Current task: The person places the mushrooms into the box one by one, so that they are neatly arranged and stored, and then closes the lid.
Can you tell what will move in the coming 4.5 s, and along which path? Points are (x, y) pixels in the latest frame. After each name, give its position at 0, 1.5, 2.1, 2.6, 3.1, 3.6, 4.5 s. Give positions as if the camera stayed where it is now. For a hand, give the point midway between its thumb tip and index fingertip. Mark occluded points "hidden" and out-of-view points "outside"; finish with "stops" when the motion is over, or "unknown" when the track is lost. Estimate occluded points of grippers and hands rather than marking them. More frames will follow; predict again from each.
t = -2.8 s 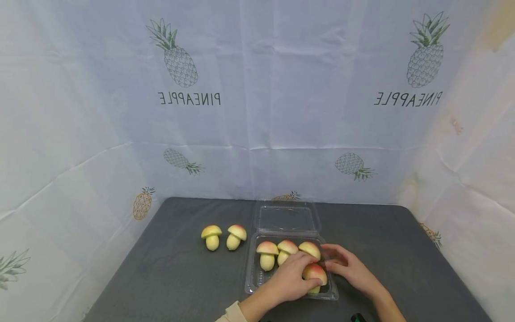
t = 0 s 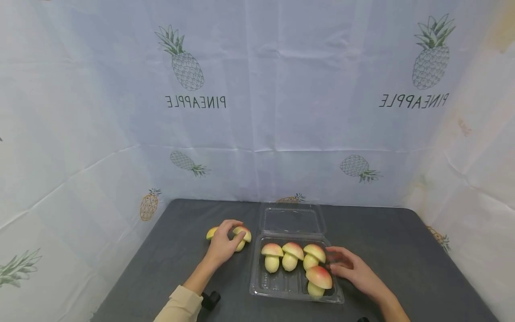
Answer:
yellow toy mushroom with red-tipped cap: (241, 237) (245, 238) (243, 234) (255, 236) (269, 245) (285, 259) (294, 275)
left hand: (245, 231) (249, 232) (246, 227) (258, 231) (272, 240) (289, 254) (300, 274)

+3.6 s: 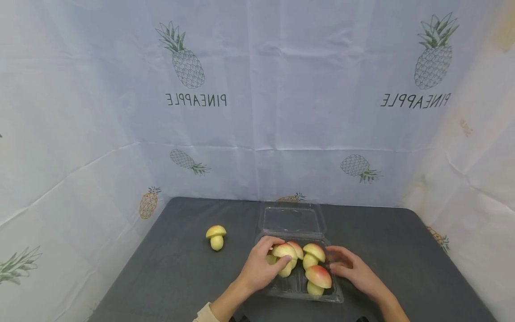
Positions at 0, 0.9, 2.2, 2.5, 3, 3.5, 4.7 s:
yellow toy mushroom with red-tipped cap: (285, 259) (294, 274) stops
left hand: (289, 253) (300, 273) (276, 261) (265, 255) (246, 243) (235, 234) (218, 228)

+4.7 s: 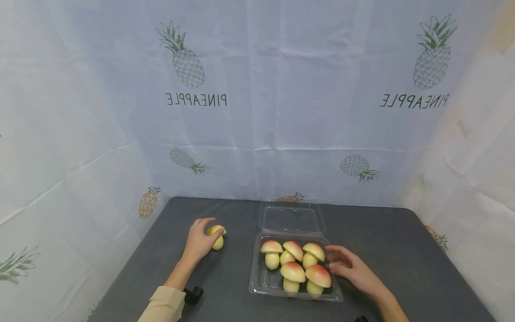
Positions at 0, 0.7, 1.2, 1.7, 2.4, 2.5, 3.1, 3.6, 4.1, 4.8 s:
toy mushroom with bright yellow and red cap: (216, 236) (217, 236) (221, 238) (229, 240) (242, 239) (245, 240) (261, 250) (268, 260) (270, 267) (270, 275)
left hand: (218, 228) (218, 230) (223, 232) (230, 234) (244, 233) (247, 234) (264, 245) (271, 257) (273, 265) (274, 277)

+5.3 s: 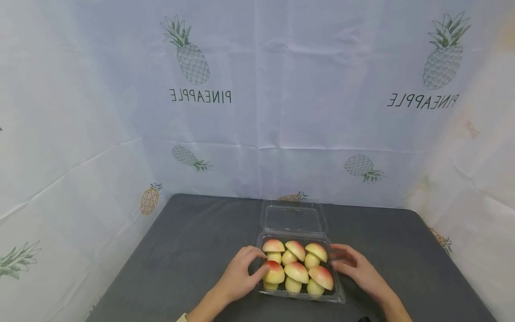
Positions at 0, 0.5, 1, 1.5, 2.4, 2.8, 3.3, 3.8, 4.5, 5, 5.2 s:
clear plastic box with hinged lid: (296, 251) (296, 251) (296, 251) (296, 251) (296, 250) (296, 246) (295, 241) (294, 237) (295, 242) (295, 249) (296, 254)
left hand: (268, 267) (259, 246) (256, 232) (259, 221) (263, 220) (262, 216) (261, 209) (260, 200) (256, 201) (256, 216) (255, 226)
right hand: (334, 256) (336, 245) (334, 233) (331, 223) (327, 225) (329, 221) (330, 214) (332, 208) (341, 209) (342, 223) (342, 232)

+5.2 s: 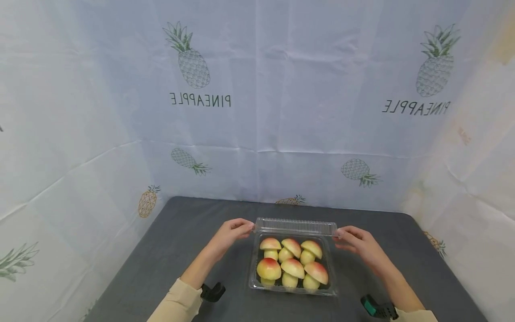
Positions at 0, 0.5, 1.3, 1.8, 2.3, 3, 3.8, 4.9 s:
left hand: (253, 228) (254, 246) (256, 249) (256, 243) (256, 247) (255, 250) stops
right hand: (338, 234) (335, 252) (332, 260) (329, 253) (332, 267) stops

